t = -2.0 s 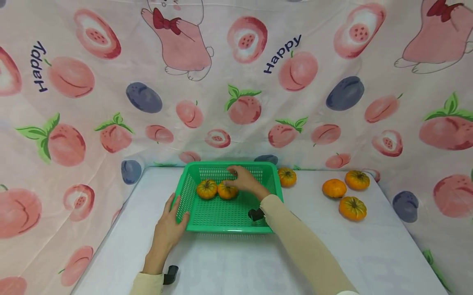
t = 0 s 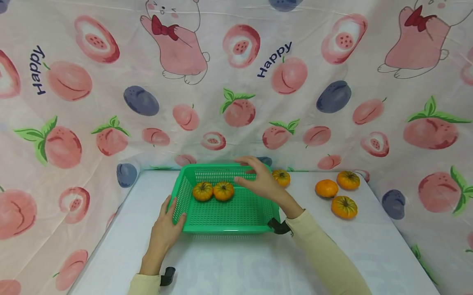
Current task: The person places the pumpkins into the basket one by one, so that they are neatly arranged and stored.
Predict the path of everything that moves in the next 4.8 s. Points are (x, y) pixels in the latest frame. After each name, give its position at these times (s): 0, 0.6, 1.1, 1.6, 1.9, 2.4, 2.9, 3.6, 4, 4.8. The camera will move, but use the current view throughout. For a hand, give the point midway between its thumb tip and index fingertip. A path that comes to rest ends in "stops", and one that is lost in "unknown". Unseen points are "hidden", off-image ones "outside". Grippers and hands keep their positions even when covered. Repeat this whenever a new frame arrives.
right hand: (235, 170) (253, 170) (267, 170) (276, 170) (280, 171) (287, 173) (288, 175) (287, 174) (284, 174) (282, 173)

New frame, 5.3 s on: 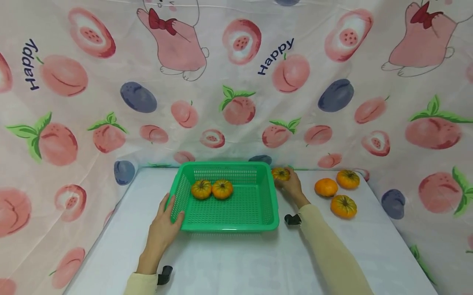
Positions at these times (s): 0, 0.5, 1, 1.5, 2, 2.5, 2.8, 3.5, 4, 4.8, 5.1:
small orange pumpkin: (280, 175) (281, 175) (282, 172) (282, 171) (281, 171) (279, 171) (277, 172) (267, 175) (260, 176) (249, 176) (246, 176)
right hand: (283, 173) (283, 172) (284, 170) (284, 169) (284, 169) (281, 168) (278, 170) (269, 172) (261, 173) (249, 172) (246, 172)

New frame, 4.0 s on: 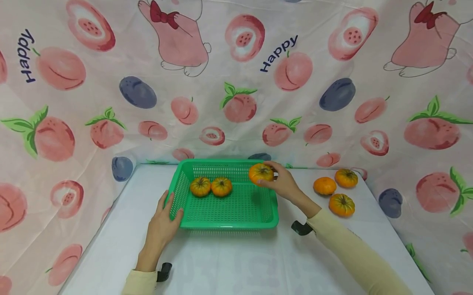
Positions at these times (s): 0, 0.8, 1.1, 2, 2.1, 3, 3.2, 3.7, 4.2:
small orange pumpkin: (261, 174) (249, 174) (246, 174) (243, 178) (243, 178) (241, 184) (241, 185) stops
right hand: (261, 171) (249, 170) (246, 170) (243, 173) (243, 173) (242, 179) (242, 180) (242, 179) (242, 175)

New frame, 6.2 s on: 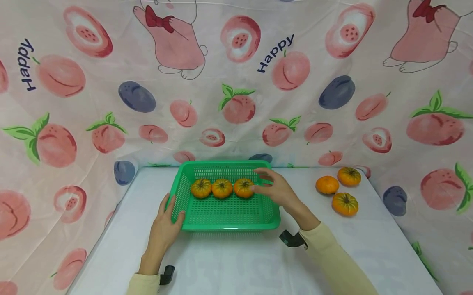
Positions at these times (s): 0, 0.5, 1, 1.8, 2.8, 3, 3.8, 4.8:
right hand: (253, 179) (263, 180) (276, 178) (302, 179) (334, 183) (338, 184) (353, 187) (353, 193)

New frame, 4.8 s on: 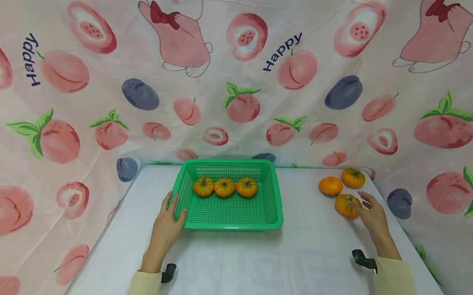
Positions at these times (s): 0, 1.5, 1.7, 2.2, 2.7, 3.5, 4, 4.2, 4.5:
small orange pumpkin: (348, 206) (347, 205) (349, 204) (346, 199) (340, 194) (331, 190) (327, 189) (325, 190) (318, 189)
right hand: (357, 196) (352, 199) (353, 198) (347, 194) (341, 189) (332, 186) (327, 185) (325, 185) (318, 185)

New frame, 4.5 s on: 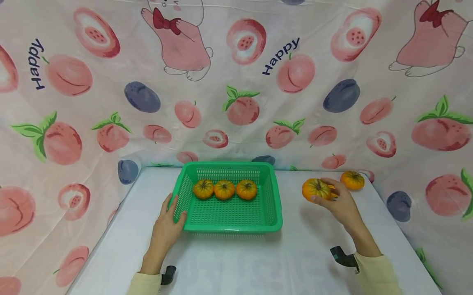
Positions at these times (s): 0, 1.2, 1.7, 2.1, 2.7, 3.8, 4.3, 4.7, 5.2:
small orange pumpkin: (316, 190) (281, 191) (269, 190) (261, 189) (251, 189) (224, 194) (214, 192) (211, 191) (208, 195)
right hand: (317, 187) (282, 188) (269, 186) (261, 186) (250, 186) (223, 192) (213, 191) (210, 190) (207, 192)

